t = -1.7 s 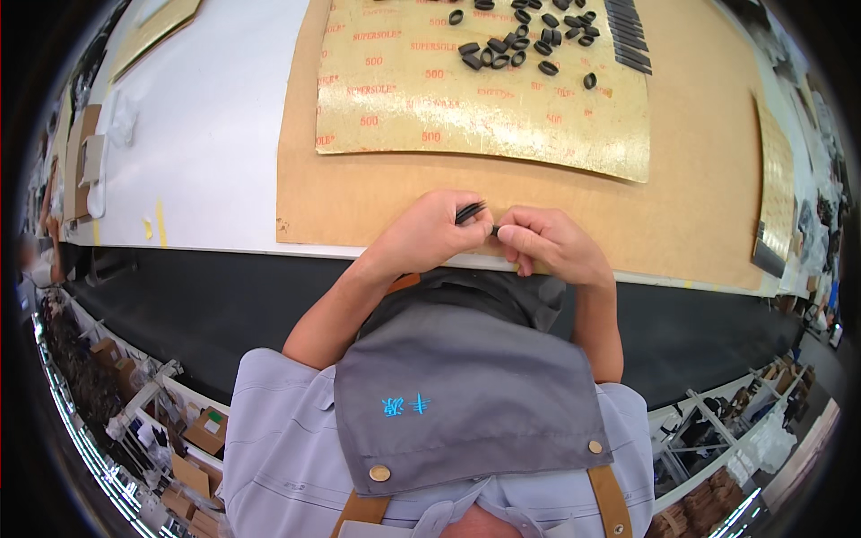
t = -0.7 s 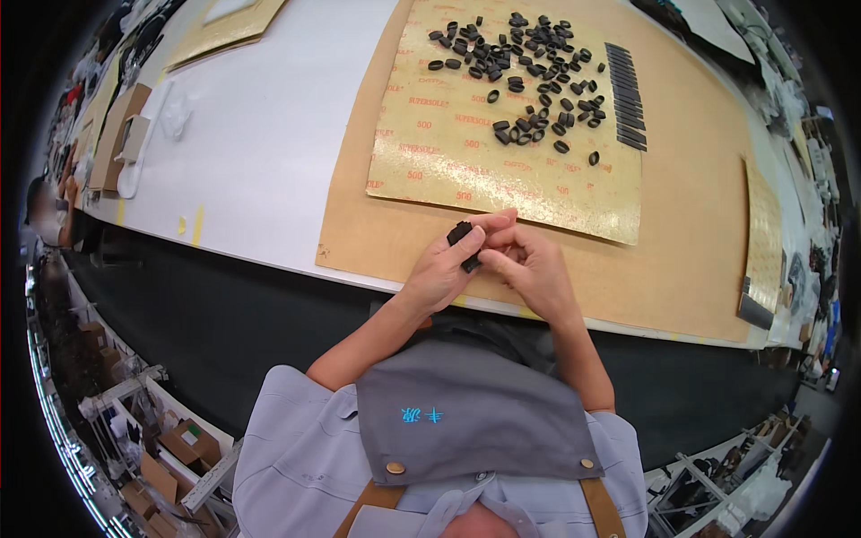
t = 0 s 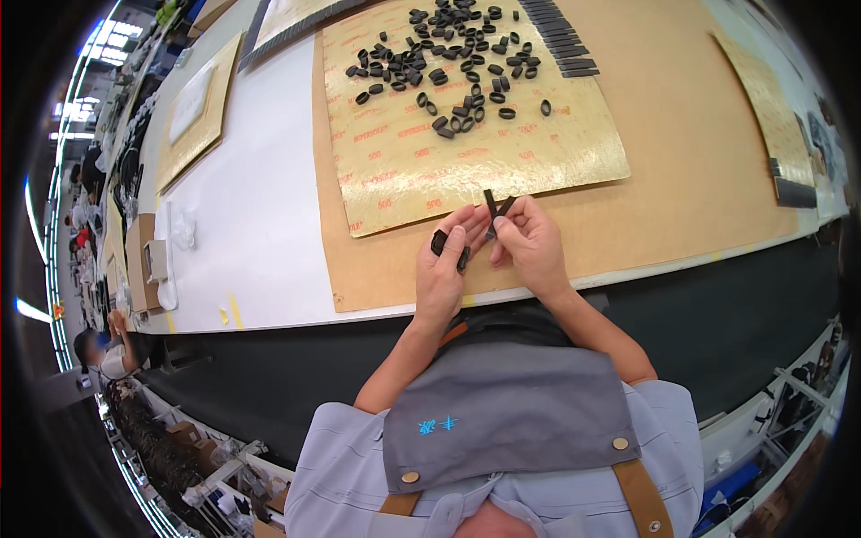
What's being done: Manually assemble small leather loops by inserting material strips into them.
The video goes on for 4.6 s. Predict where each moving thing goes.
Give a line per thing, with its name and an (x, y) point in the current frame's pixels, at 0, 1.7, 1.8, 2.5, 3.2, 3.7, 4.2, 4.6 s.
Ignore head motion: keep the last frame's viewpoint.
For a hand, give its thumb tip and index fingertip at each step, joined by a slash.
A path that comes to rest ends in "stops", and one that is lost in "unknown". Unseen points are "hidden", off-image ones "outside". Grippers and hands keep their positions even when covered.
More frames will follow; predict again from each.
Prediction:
bundle of black leather strips: (444, 246) (454, 243) (454, 243) (461, 243) (470, 242) stops
black leather loop piece: (491, 206) (485, 241) (486, 242) (491, 249) (497, 251) (495, 249) (495, 252) (494, 258)
left hand: (457, 223)/(471, 207) (475, 236)/(476, 245) (475, 236)/(477, 246) (486, 247)/(482, 258) (488, 248)/(482, 260) stops
right hand: (496, 222)/(496, 222) (493, 239)/(493, 237) (493, 240)/(493, 238) (498, 247)/(499, 244) (507, 246)/(505, 244) (503, 245)/(506, 241) (502, 247)/(505, 244) (497, 252)/(500, 253)

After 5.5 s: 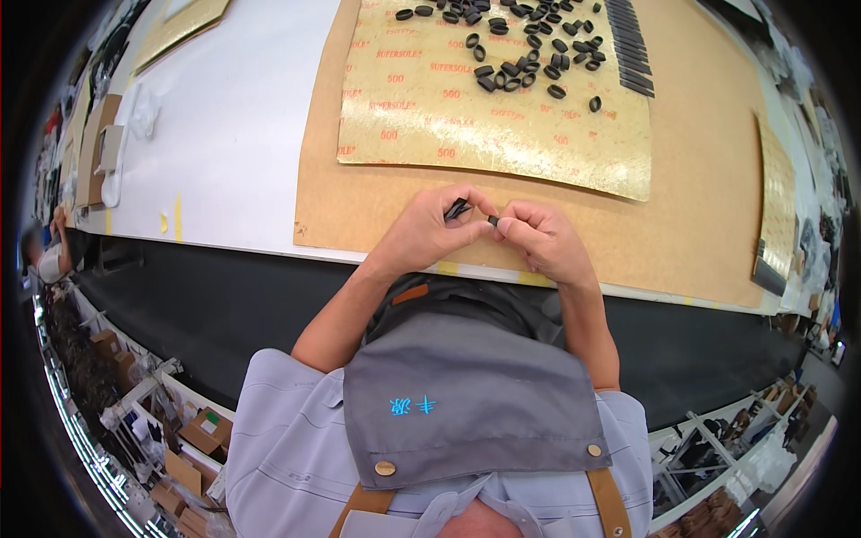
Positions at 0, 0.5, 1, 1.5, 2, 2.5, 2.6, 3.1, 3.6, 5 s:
bundle of black leather strips: (457, 208) (453, 198) (447, 190) (424, 191) (445, 204) (449, 206) (452, 207) (461, 203) (466, 204) (470, 204)
black leather loop piece: hidden hidden hidden (473, 194) (480, 211) (487, 227) stops
left hand: (486, 229)/(488, 217) (479, 207)/(491, 209) (468, 181)/(497, 170) (449, 180)/(466, 183) (478, 215)/(464, 218) (482, 222)/(474, 230) (483, 223)/(477, 230) (484, 218)/(478, 224) (484, 224)/(477, 229) (481, 224)/(465, 231)
right hand: (505, 220)/(498, 240) (497, 213)/(503, 230) (470, 201)/(471, 197) (498, 196)/(494, 194) (492, 224)/(481, 216) (499, 224)/(494, 224) (499, 225)/(494, 225) (503, 222)/(496, 215) (512, 228)/(505, 223) (500, 224)/(503, 221)

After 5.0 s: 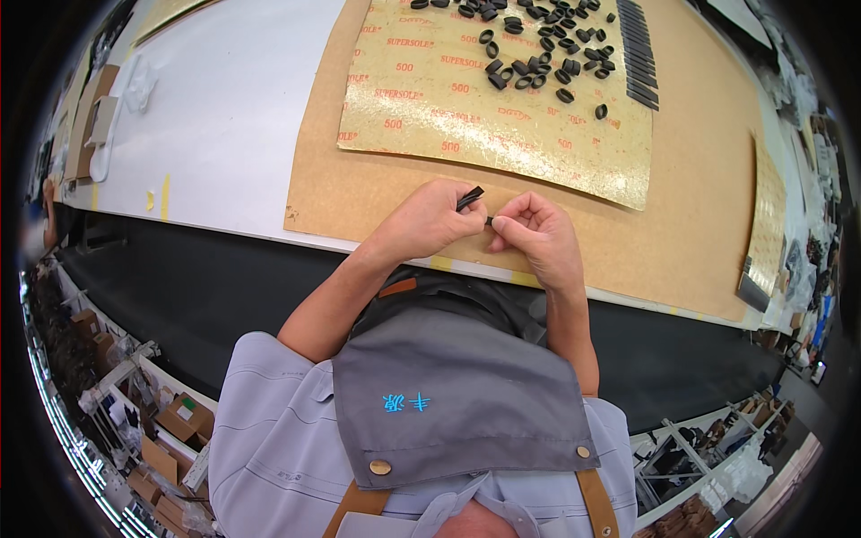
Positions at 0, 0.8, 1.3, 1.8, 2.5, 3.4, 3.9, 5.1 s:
bundle of black leather strips: (470, 198) (463, 199) (456, 201) (447, 187) (451, 198) (455, 202) (461, 198) (467, 202)
black leather loop piece: hidden hidden hidden hidden (486, 194) (490, 217) (502, 222) (491, 223)
left hand: (480, 219)/(462, 225) (482, 219)/(476, 224) (482, 218)/(474, 221) (471, 178)/(501, 165) (481, 191)/(484, 199) (488, 216)/(478, 223) (485, 217)/(477, 222) (482, 224)/(477, 225)
right hand: (499, 221)/(501, 218) (498, 224)/(494, 241) (485, 228)/(488, 246) (473, 199)/(471, 198) (502, 199)/(502, 197) (501, 220)/(503, 217) (515, 229)/(508, 216) (503, 224)/(506, 219)

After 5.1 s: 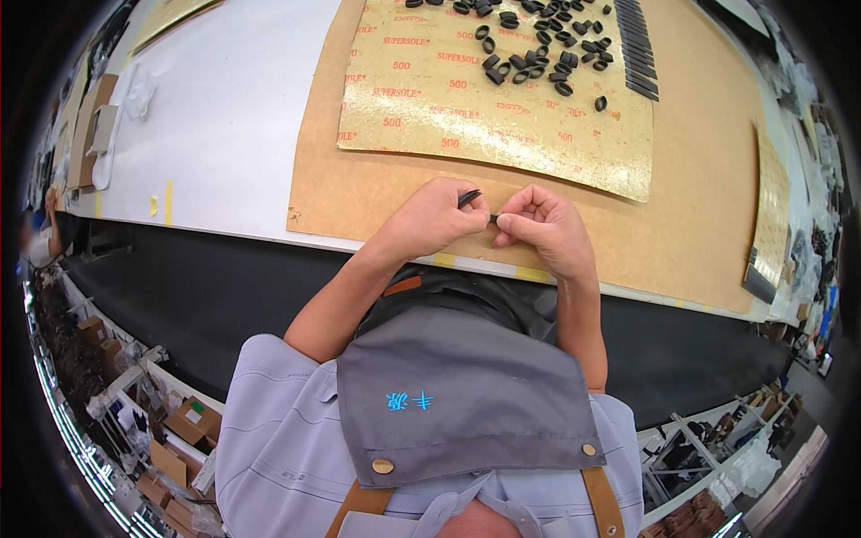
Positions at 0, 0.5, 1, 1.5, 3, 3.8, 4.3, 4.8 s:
bundle of black leather strips: (468, 198) (469, 203) (448, 203) (442, 200) (444, 195) (453, 201) (462, 193) (466, 195)
black leather loop piece: (494, 218) (490, 224) (483, 211) hidden (549, 109) stops
left hand: (484, 219)/(479, 221) (483, 224)/(479, 226) (482, 224)/(484, 212) (477, 213)/(482, 206) (483, 203)/(472, 204) (483, 217)/(477, 223) stops
right hand: (505, 218)/(508, 213) (495, 219)/(500, 217) (497, 211)/(495, 237) (492, 218)/(502, 240) (497, 218)/(493, 212) (501, 220)/(500, 218) stops

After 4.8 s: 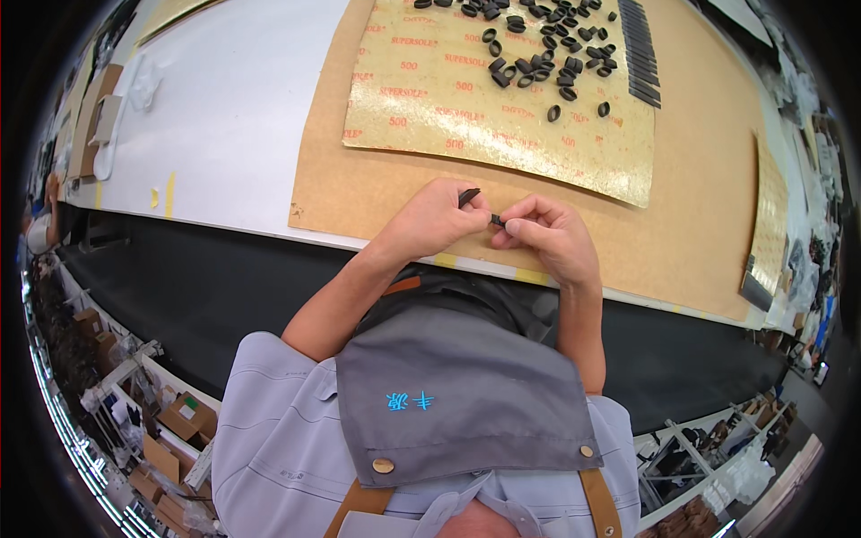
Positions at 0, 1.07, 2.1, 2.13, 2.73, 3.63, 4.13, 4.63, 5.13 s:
bundle of black leather strips: (468, 196) (469, 198) (454, 212) (453, 212) (450, 207) (458, 194) (453, 188) (456, 202) (457, 202)
black leather loop piece: (498, 221) (495, 219) (492, 218) (493, 218) (498, 219) (506, 98) stops
black leather loop piece: hidden hidden hidden hidden hidden hidden (496, 190) (498, 215) (495, 222)
left hand: (487, 215)/(481, 221) (486, 217)/(480, 220) (482, 227)/(488, 212) (482, 227)/(488, 212) (483, 224)/(486, 211) (483, 188)/(508, 170) (477, 182)/(492, 186) (490, 206)/(485, 209) (490, 219)/(482, 226)
right hand: (512, 223)/(506, 220) (504, 218)/(507, 213) (506, 217)/(498, 241) (508, 218)/(498, 241) (515, 222)/(504, 242) (472, 205)/(474, 202) (515, 193)/(512, 195) (508, 212)/(505, 209) (505, 223)/(501, 220)

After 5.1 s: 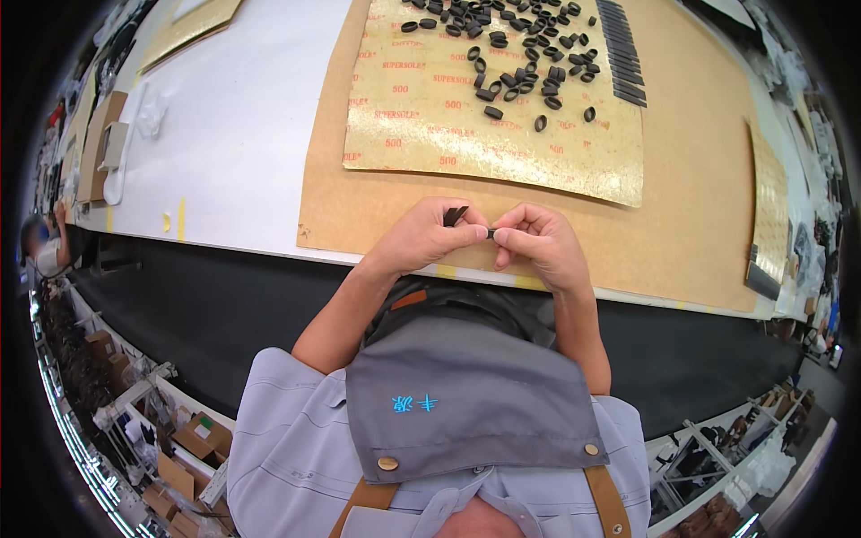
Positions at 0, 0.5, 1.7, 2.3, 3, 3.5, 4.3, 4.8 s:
bundle of black leather strips: (453, 215) (460, 210) (464, 212) (465, 213) (456, 224) (451, 226) (431, 210) (447, 216)
black leather loop piece: hidden hidden hidden hidden hidden hidden (497, 186) (489, 228)
left hand: (486, 230)/(479, 237) (485, 226)/(478, 234) (486, 229)/(478, 236) (487, 230)/(479, 236) (478, 241)/(482, 233) (479, 239)/(482, 229) (456, 191)/(484, 185) (489, 232)/(477, 223)
right hand: (501, 233)/(497, 230) (516, 238)/(509, 227) (501, 230)/(504, 227) (499, 230)/(504, 228) (494, 233)/(500, 256) (493, 233)/(494, 253) (501, 203)/(498, 201) (500, 231)/(493, 225)

